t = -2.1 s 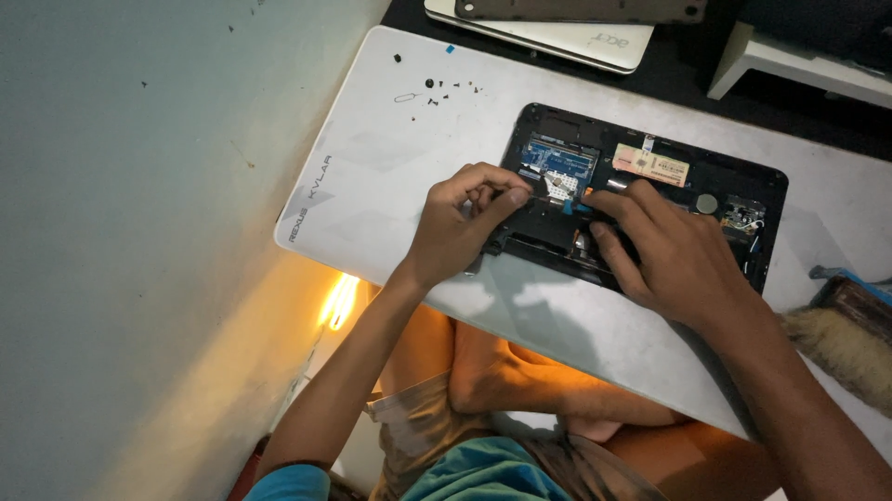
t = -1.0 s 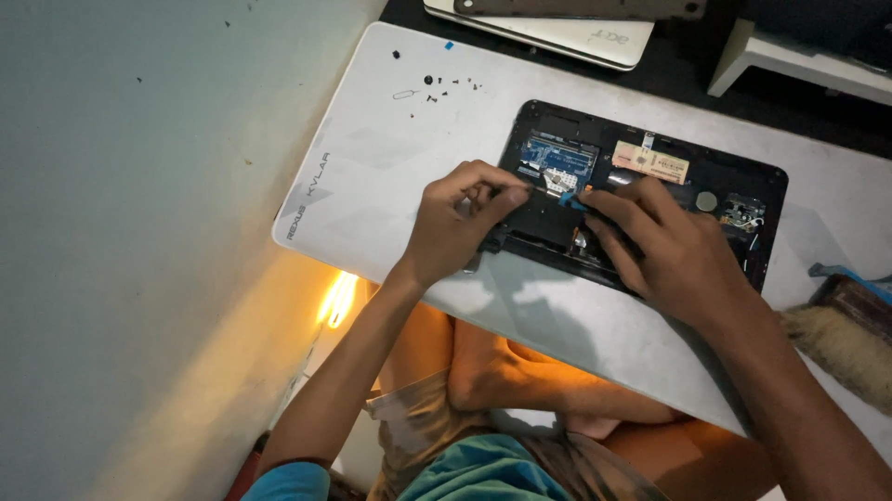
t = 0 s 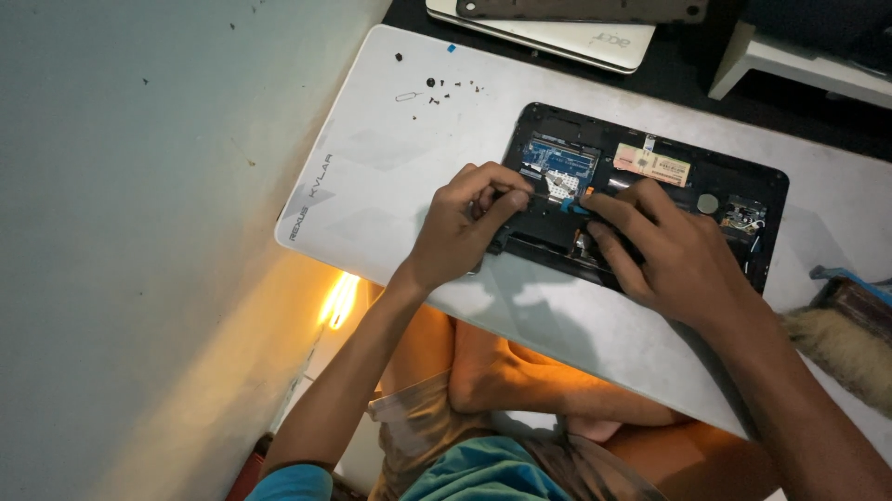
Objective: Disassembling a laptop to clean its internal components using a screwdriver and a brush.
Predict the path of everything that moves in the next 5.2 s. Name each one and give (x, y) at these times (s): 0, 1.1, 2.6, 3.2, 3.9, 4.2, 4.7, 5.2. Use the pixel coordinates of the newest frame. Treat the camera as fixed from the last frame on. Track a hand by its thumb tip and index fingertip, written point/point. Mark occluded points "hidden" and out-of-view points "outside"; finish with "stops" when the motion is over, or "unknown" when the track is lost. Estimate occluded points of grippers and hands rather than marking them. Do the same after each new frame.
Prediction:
blue and black screwdriver: (580, 210) (559, 173) (521, 180) (529, 194) (523, 164) (522, 158) (527, 161) (510, 166)
tiny black screw: (531, 195) (505, 187) hidden hidden hidden hidden hidden hidden
left hand: (523, 202)/(530, 198) (497, 197)/(502, 193) (485, 225)/(483, 215) (481, 220)/(478, 215) (484, 217)/(482, 196) (494, 222)/(483, 197) (502, 228)/(497, 199) (491, 212)/(500, 196)
right hand: (603, 231)/(594, 197) (565, 195)/(556, 162) (532, 213)/(538, 184) (548, 217)/(541, 188) (510, 188)/(522, 175) (520, 158)/(533, 140) (491, 159)/(567, 156) (488, 181)/(507, 128)

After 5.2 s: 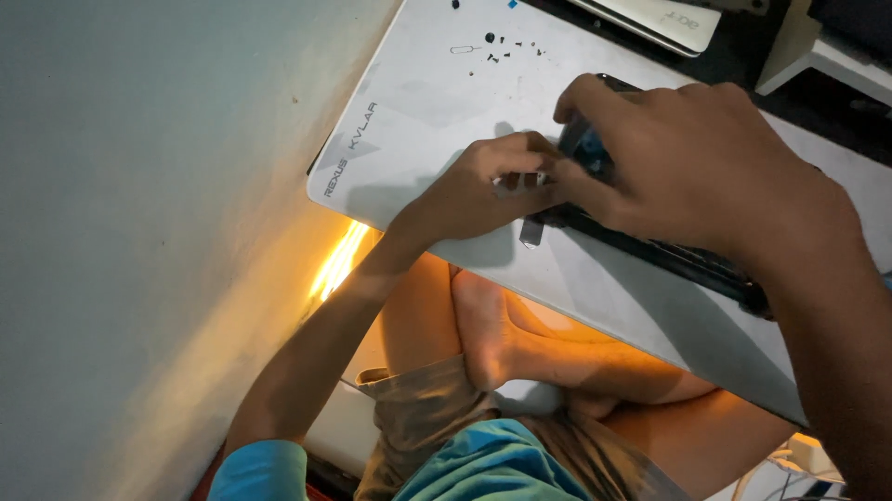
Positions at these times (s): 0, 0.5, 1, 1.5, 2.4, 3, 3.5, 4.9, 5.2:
blue and black screwdriver: (591, 153) (607, 151) (589, 169) (594, 173) (594, 173) (597, 172) (588, 183) (579, 177) (566, 172)
left hand: (558, 199)/(570, 183) (568, 224)/(574, 192) (530, 179)/(565, 175) (520, 206)/(561, 179) (520, 219)/(571, 176) (535, 223)/(571, 175) (517, 217)/(559, 177) (518, 215)/(564, 181) (534, 240)/(561, 185)
right hand: (567, 166)/(592, 110) (590, 148)/(641, 153) (591, 198)/(612, 143) (585, 189)/(630, 163) (608, 198)/(620, 163) (599, 186)/(615, 168) (578, 215)/(595, 159) (587, 197)/(574, 189) (573, 187)/(564, 191)

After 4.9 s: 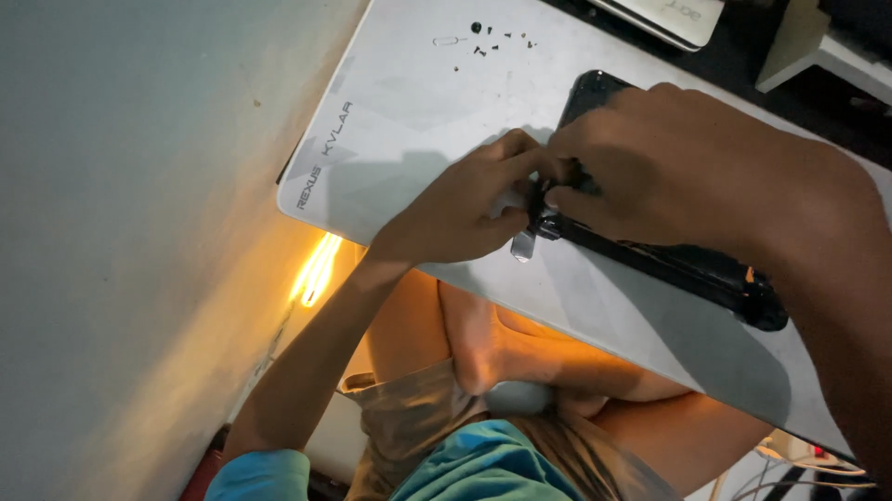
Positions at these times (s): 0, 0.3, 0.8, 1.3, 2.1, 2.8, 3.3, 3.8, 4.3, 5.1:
blue and black screwdriver: (578, 180) (564, 175) (755, 116) (766, 171) (794, 172) (842, 167) (827, 172) (815, 178) (815, 179) (808, 182)
left hand: (513, 219)/(562, 183) (530, 244)/(558, 186) (556, 248)/(569, 208) (503, 60)/(513, 54) (659, 96)/(634, 87) (760, 145)/(768, 143) (760, 145)/(808, 100) (761, 142)/(799, 113) (754, 141)/(791, 119) (749, 146)/(791, 128)
right hand: (587, 201)/(573, 192) (572, 191)/(562, 193) (744, 119)/(759, 102) (760, 173)/(767, 158) (795, 174)/(800, 165) (839, 165)/(851, 152) (833, 170)/(849, 155) (817, 175)/(839, 160) (818, 176)/(838, 161) (809, 179)/(830, 164)

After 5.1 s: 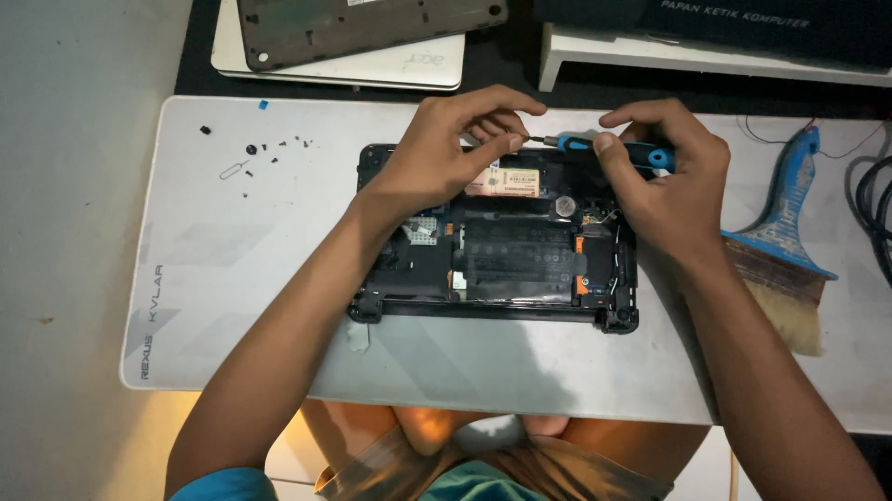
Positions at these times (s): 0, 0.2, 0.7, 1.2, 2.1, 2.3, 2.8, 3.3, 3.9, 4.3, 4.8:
blue and black screwdriver: (602, 147) (600, 149) (590, 154) (610, 168) (727, 320) (726, 329) (676, 294) (696, 283) (693, 288) (685, 297) (682, 300)
left hand: (517, 143)/(542, 114) (517, 144)/(543, 114) (517, 147)/(540, 124) (525, 172)/(555, 150) (634, 333)/(681, 316) (635, 338)/(669, 324) (612, 284)/(625, 277) (606, 304)/(639, 286) (629, 324)/(647, 314) (646, 345)/(651, 306) (625, 328)/(643, 302)
right hand: (603, 144)/(611, 123) (601, 144)/(610, 123) (583, 157)/(594, 128) (608, 173)/(611, 122) (707, 331)/(700, 284) (709, 342)/(696, 295) (683, 321)/(677, 294) (685, 274)/(740, 268) (682, 287)/(701, 274) (671, 275)/(709, 265) (628, 310)/(711, 263)

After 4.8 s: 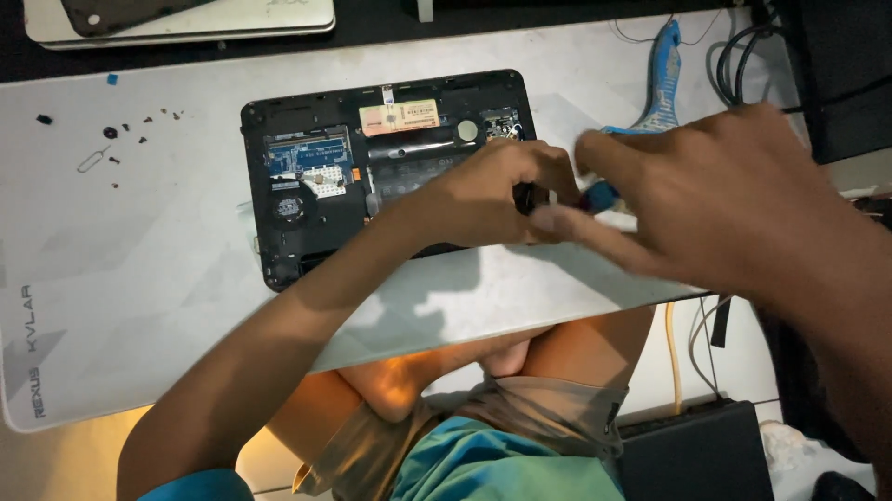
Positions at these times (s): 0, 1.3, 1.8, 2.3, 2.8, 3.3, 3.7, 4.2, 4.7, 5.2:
blue and black screwdriver: (596, 198) hidden (578, 186) (584, 186) (581, 177) (591, 191) (587, 201) (596, 195) (595, 0) (597, 46)
left hand: (552, 241)/(563, 212) (553, 227)/(560, 197) (549, 230)/(551, 212) (558, 230)/(557, 215) (564, 230)/(555, 214) (533, 186)/(567, 196) (530, 188)/(562, 197) (548, 173)/(582, 175) (455, 101)/(426, 82) (458, 95)/(419, 71)
right hand: (549, 219)/(616, 158) (546, 188)/(607, 159) (580, 195)/(604, 168) (546, 195)/(600, 161) (601, 195)/(589, 163) (627, 204)/(602, 170) (601, 201)/(609, 194) (605, 209)/(599, 176) outside (579, 46)/(588, 31)

